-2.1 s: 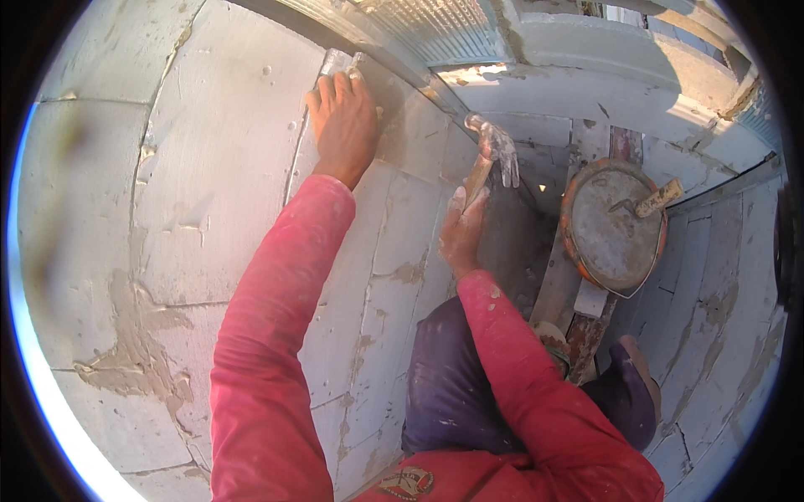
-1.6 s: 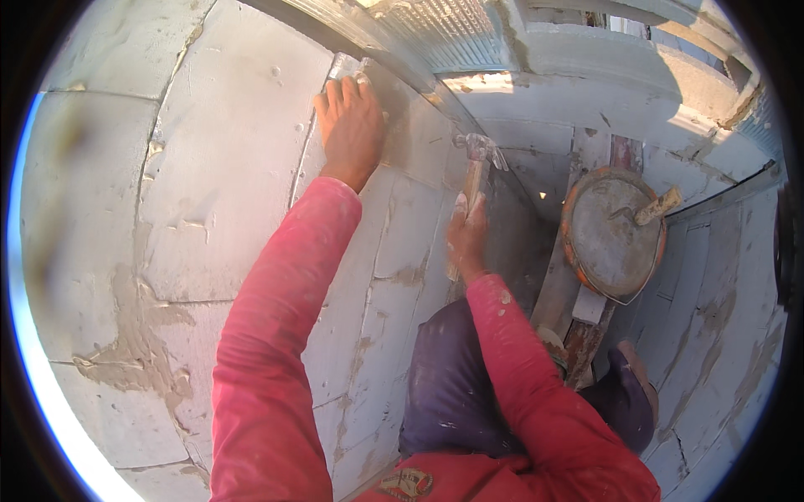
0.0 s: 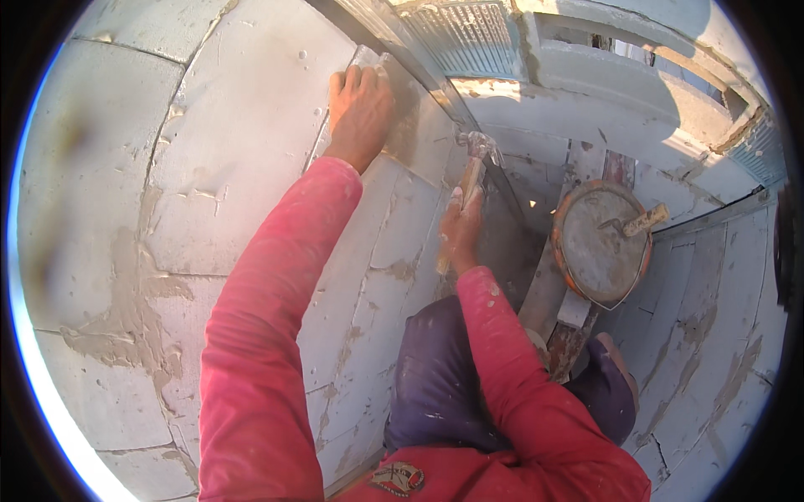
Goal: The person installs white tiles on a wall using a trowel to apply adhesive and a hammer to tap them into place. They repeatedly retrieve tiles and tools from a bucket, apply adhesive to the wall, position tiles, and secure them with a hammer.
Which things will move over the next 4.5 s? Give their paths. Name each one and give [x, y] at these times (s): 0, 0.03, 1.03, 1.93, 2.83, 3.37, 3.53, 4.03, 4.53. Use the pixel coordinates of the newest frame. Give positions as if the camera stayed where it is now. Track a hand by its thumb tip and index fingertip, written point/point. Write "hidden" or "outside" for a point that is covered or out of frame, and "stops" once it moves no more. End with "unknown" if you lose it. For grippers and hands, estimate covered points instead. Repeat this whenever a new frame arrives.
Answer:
claw hammer with wooden handle: [471, 176] [475, 179] [485, 172] [466, 176] [467, 159] [474, 165] [480, 192] [510, 290] [487, 323]
stained rectangular plywood board: [415, 125] [415, 127] [408, 123] [412, 121] [412, 131] [390, 158] [386, 199] [452, 313] [462, 327]
left hand: [384, 105]/[375, 74] [386, 105]/[377, 74] [382, 100]/[372, 70] [386, 97]/[376, 69] [395, 115]/[380, 89] [390, 154]/[385, 168] [377, 200]/[388, 216] [435, 329]/[441, 330] [448, 344]/[449, 347]
right hand: [458, 191]/[466, 188] [461, 191]/[469, 188] [460, 186]/[464, 186] [454, 189]/[460, 191] [449, 153]/[464, 152] [450, 166]/[457, 167] [459, 204]/[465, 202] [497, 308]/[511, 299] [485, 338]/[493, 329]

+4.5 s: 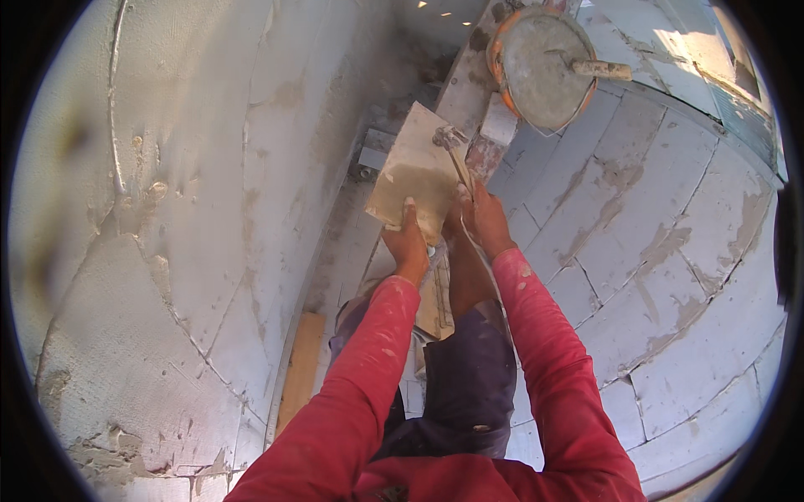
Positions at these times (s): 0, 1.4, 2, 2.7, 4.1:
claw hammer with wooden handle: [462, 171] [510, 186] [488, 178] [503, 200] [482, 191]
stained rectangular plywood board: [420, 173] [442, 174] [446, 171] [468, 196] [475, 161]
left hand: [410, 200]/[404, 200] [435, 199]/[429, 198] [439, 198]/[432, 197] [444, 233]/[447, 225] [456, 164]/[456, 159]
right hand: [465, 193]/[470, 177] [490, 200]/[500, 185] [479, 193]/[487, 183] [491, 217]/[496, 212] [469, 197]/[469, 196]

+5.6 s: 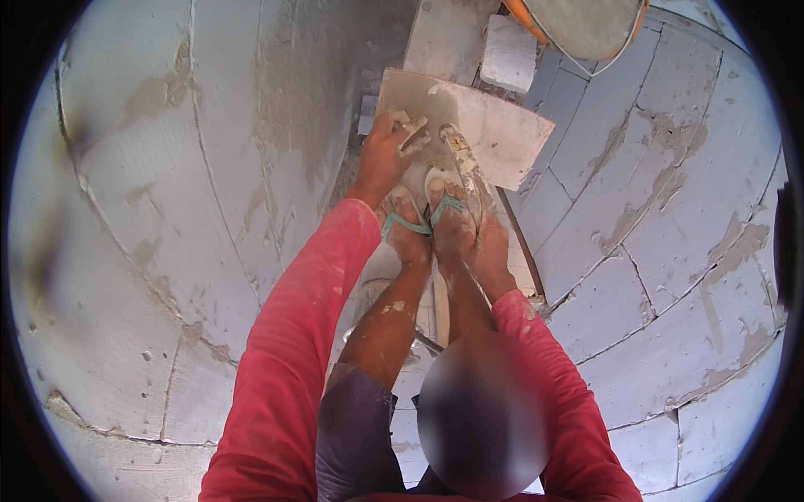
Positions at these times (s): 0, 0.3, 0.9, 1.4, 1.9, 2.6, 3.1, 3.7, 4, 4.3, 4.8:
claw hammer with wooden handle: [474, 188] [489, 197] [493, 324] [539, 361] [581, 386] [614, 378] [474, 394] [564, 414] [574, 405] [536, 479] hidden
stained rectangular plywood board: [460, 125] [455, 126] [400, 206] [411, 223] [450, 231] [436, 213] [416, 248] [422, 257] [395, 293] outside hidden
left hand: [421, 146]/[422, 119] [406, 130]/[387, 115] [328, 276]/[300, 245] [367, 301]/[314, 254] [408, 306]/[379, 268] [389, 290]/[355, 253] [365, 325]/[336, 292] [356, 332]/[331, 293] [337, 363]/[311, 316] outside unknown
right hand: [464, 223]/[471, 209] [477, 219]/[483, 209] [506, 357]/[481, 308] [514, 415]/[547, 356] [534, 448]/[560, 393] [557, 438]/[563, 394] [454, 433]/[481, 394] [514, 450]/[542, 407] [535, 451]/[552, 402] [525, 489]/[502, 480] unknown

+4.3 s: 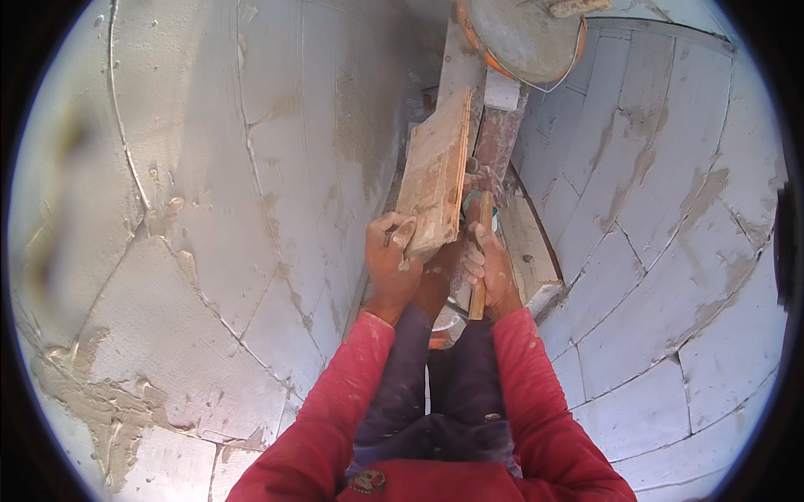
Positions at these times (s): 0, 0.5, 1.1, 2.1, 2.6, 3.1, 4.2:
claw hammer with wooden handle: [485, 226] [432, 283] outside outside outside outside outside
stained rectangular plywood board: [435, 173] [288, 111] hidden hidden outside outside outside
left hand: [415, 241]/[412, 219] [265, 250]/[245, 243] unknown
right hand: [480, 228]/[471, 230] [418, 321]/[413, 311] outside [337, 2]/[338, 8] outside outside outside

